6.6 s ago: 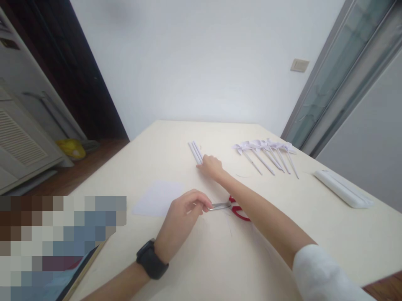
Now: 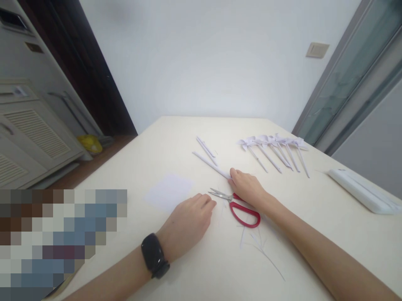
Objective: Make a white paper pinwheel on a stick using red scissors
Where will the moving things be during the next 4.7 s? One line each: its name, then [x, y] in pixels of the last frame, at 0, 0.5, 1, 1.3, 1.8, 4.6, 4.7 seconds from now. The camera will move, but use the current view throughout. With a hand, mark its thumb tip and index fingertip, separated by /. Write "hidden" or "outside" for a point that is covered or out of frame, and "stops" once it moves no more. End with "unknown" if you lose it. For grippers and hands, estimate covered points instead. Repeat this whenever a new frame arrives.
white paper square (folded into a triangle): [169, 191] [169, 191] [169, 191] [169, 191] [185, 191] [191, 189] [190, 184]
left hand: [212, 210]/[219, 209] [211, 213]/[216, 213] [204, 206]/[212, 204] [192, 198]/[196, 188] [189, 198]/[192, 188] [184, 187]/[184, 194] [185, 181]/[185, 185]

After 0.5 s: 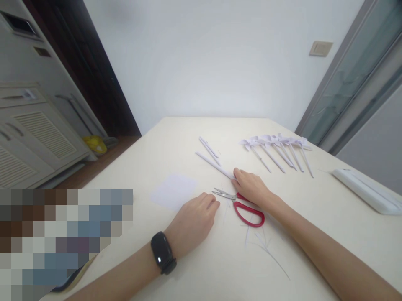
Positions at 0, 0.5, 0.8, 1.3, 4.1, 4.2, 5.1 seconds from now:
white paper square (folded into a triangle): [173, 191] [173, 191] [173, 191] [191, 190] [196, 188] [196, 183] [213, 180]
flat white paper sheet: hidden hidden hidden hidden hidden [200, 195] [194, 183]
left hand: [215, 212]/[221, 212] [209, 205]/[216, 204] [196, 197]/[200, 187] [193, 197]/[197, 188] [189, 186]/[188, 193] [190, 180]/[189, 185] [197, 177]/[198, 178]

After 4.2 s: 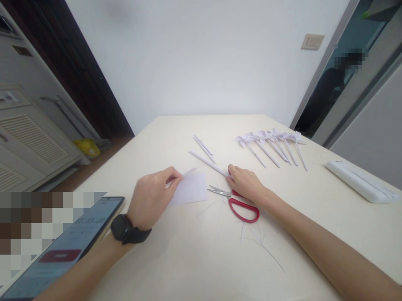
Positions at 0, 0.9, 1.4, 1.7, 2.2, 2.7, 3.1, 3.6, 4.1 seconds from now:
white paper square (folded into a triangle): [185, 183] [199, 178] [194, 176] [191, 181] [189, 182] [198, 184] [200, 184] [204, 182] [204, 182]
flat white paper sheet: [193, 194] [189, 185] stops
rolled white paper stick: [211, 165] [200, 162] stops
left hand: [182, 180]/[182, 184] [188, 176]/[190, 177] [203, 188]/[209, 190] [202, 188]/[211, 189] [204, 189]/[212, 192] [202, 192]/[211, 194] [205, 199]/[211, 202] [205, 199]/[210, 205] [205, 200]/[210, 207]
right hand: [229, 180]/[230, 174] [213, 176]/[205, 174] [219, 184]/[201, 161] [203, 199]/[191, 175] [206, 196]/[192, 177] [209, 194]/[204, 177] [211, 190]/[215, 190] [211, 188]/[217, 188] [209, 188]/[218, 188]

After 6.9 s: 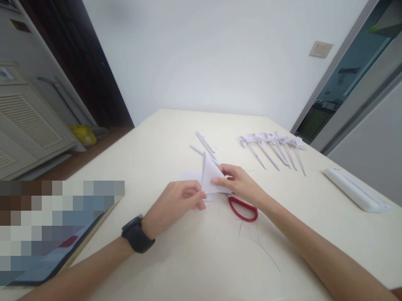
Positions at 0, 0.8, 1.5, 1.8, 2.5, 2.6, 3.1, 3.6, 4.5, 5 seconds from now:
white paper square (folded into a triangle): [212, 177] [215, 182] [208, 169] [206, 169] [220, 189] [222, 193] [226, 203] [223, 205] [206, 190] [212, 185]
left hand: [204, 193]/[202, 204] [202, 194]/[202, 202] [201, 185]/[199, 195] [199, 182]/[200, 192] [208, 203]/[205, 213] [210, 207]/[209, 217] [208, 211]/[208, 224] [208, 216]/[204, 226] [194, 176]/[195, 183] [208, 185]/[210, 183]
right hand: [214, 179]/[218, 183] [222, 169]/[234, 183] [222, 170]/[226, 182] [224, 169]/[232, 181] [221, 174]/[220, 177] [221, 173]/[220, 175] [220, 176]/[223, 182] [219, 175]/[218, 180] [219, 172]/[208, 169] [211, 181]/[212, 193]

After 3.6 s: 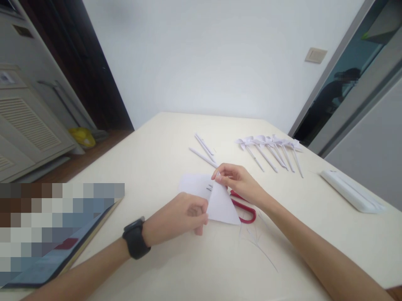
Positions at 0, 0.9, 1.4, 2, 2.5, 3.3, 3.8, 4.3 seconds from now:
white paper square (folded into a triangle): [221, 207] [205, 192] [211, 187] [216, 182] [218, 172] [211, 180] [199, 171] [200, 171]
left hand: [207, 217]/[203, 227] [193, 178]/[195, 186] [207, 187]/[209, 185] [212, 202]/[211, 219] [210, 194]/[206, 213] [203, 200]/[190, 222] [183, 178]/[184, 189] [191, 173]/[198, 177]
right hand: [218, 177]/[217, 182] [218, 174]/[207, 172] [210, 183]/[211, 195] [204, 198]/[222, 214] [227, 167]/[247, 181] [233, 159]/[231, 174] [218, 183]/[225, 186] [215, 180]/[222, 187]

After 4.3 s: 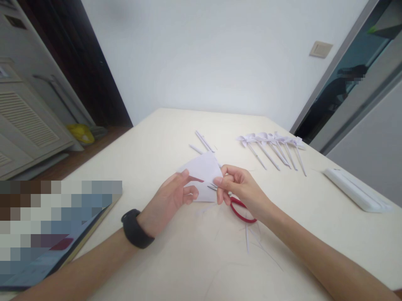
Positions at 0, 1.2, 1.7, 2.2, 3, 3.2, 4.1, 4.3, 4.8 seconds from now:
white paper square (folded into a triangle): [201, 169] [174, 162] [157, 158] [160, 162] [159, 162] [158, 163] [159, 164] [159, 164] [163, 170]
red-handled scissors: [237, 206] [226, 183] [219, 194] [217, 197] [214, 200] [214, 201] [215, 204] [215, 204] [223, 179]
left hand: [191, 171]/[199, 175] [202, 185]/[202, 183] [193, 176]/[192, 186] [195, 180]/[195, 188] [195, 178]/[183, 193] [194, 179]/[183, 192] [194, 179]/[182, 195] [195, 179]/[182, 194] [200, 189]/[194, 197]
right hand: [217, 179]/[224, 185] [228, 191]/[225, 186] [213, 192]/[220, 206] unknown

